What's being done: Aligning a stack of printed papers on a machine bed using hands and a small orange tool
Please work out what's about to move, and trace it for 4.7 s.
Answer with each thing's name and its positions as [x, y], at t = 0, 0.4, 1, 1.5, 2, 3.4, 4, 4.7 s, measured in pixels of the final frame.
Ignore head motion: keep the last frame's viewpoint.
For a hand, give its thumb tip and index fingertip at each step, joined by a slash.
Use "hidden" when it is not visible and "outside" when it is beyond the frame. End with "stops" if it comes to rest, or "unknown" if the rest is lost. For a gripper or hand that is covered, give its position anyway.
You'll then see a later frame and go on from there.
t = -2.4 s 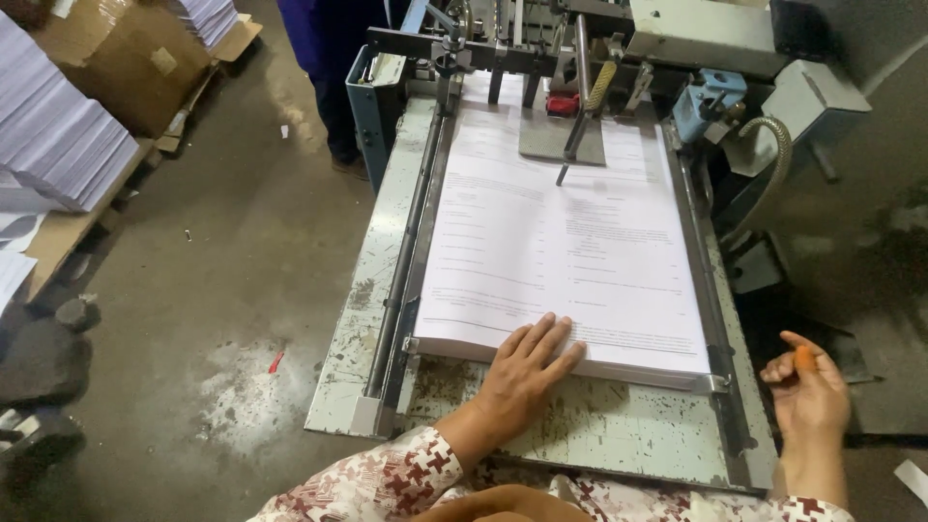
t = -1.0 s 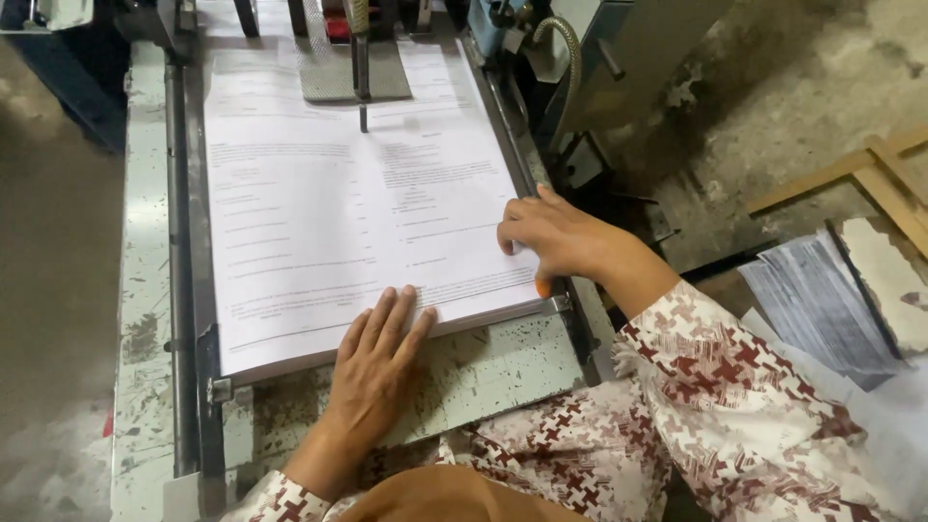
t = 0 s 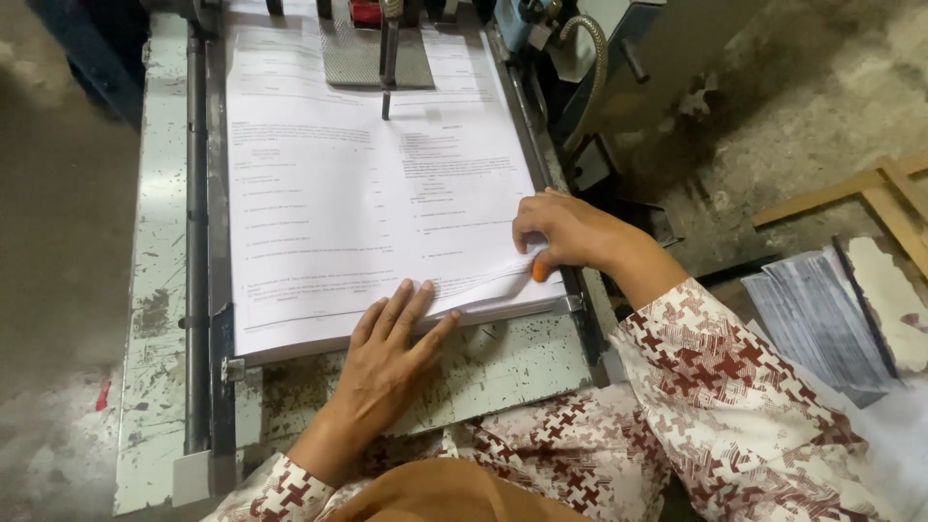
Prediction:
left hand: [410, 347]/[453, 312] [384, 354]/[445, 303] [404, 347]/[454, 311] [401, 350]/[451, 305] [423, 351]/[461, 317] [437, 353]/[463, 316] [445, 362]/[457, 318] [443, 364]/[463, 319]
right hand: [542, 283]/[528, 256] [556, 286]/[521, 254] [541, 266]/[536, 259] [555, 285]/[522, 248] [560, 285]/[510, 240] [542, 278]/[497, 230] [549, 282]/[496, 221] [558, 288]/[478, 218]

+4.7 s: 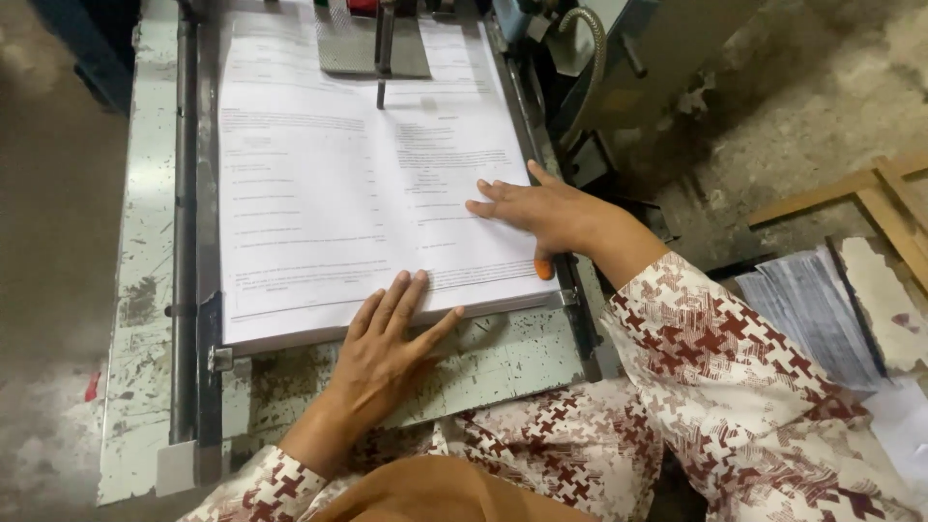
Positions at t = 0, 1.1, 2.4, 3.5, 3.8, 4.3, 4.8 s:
left hand: [436, 356]/[456, 311] [434, 349]/[457, 306] [433, 354]/[460, 310] [440, 351]/[455, 302] [442, 355]/[457, 306] [443, 353]/[453, 301] [457, 359]/[456, 298]
right hand: [553, 281]/[473, 210] [546, 279]/[483, 211] [515, 285]/[555, 196] [529, 276]/[565, 216] [525, 278]/[558, 218] [529, 277]/[561, 219] [531, 273]/[558, 223]

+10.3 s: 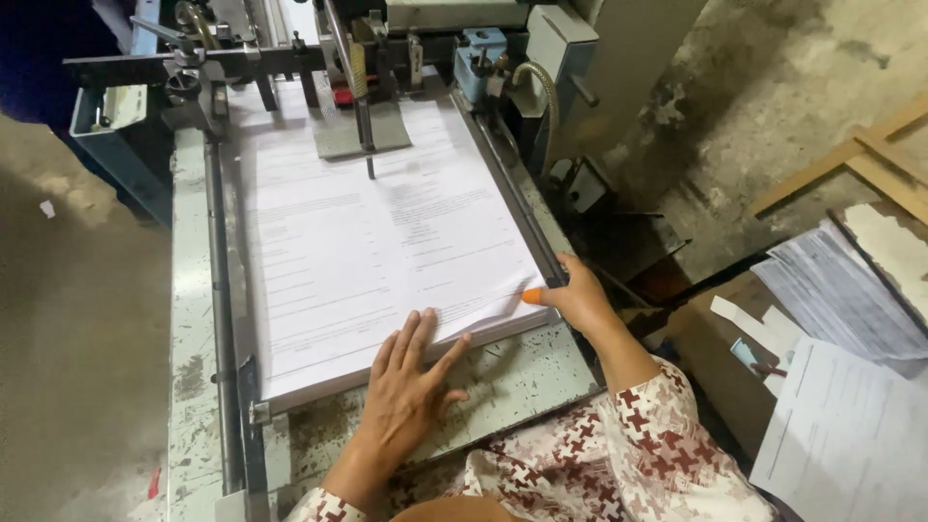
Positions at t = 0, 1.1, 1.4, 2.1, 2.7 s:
right hand: [527, 295]/[541, 261] [526, 292]/[541, 260] [524, 290]/[537, 262] [531, 288]/[559, 253] [532, 292]/[555, 254]

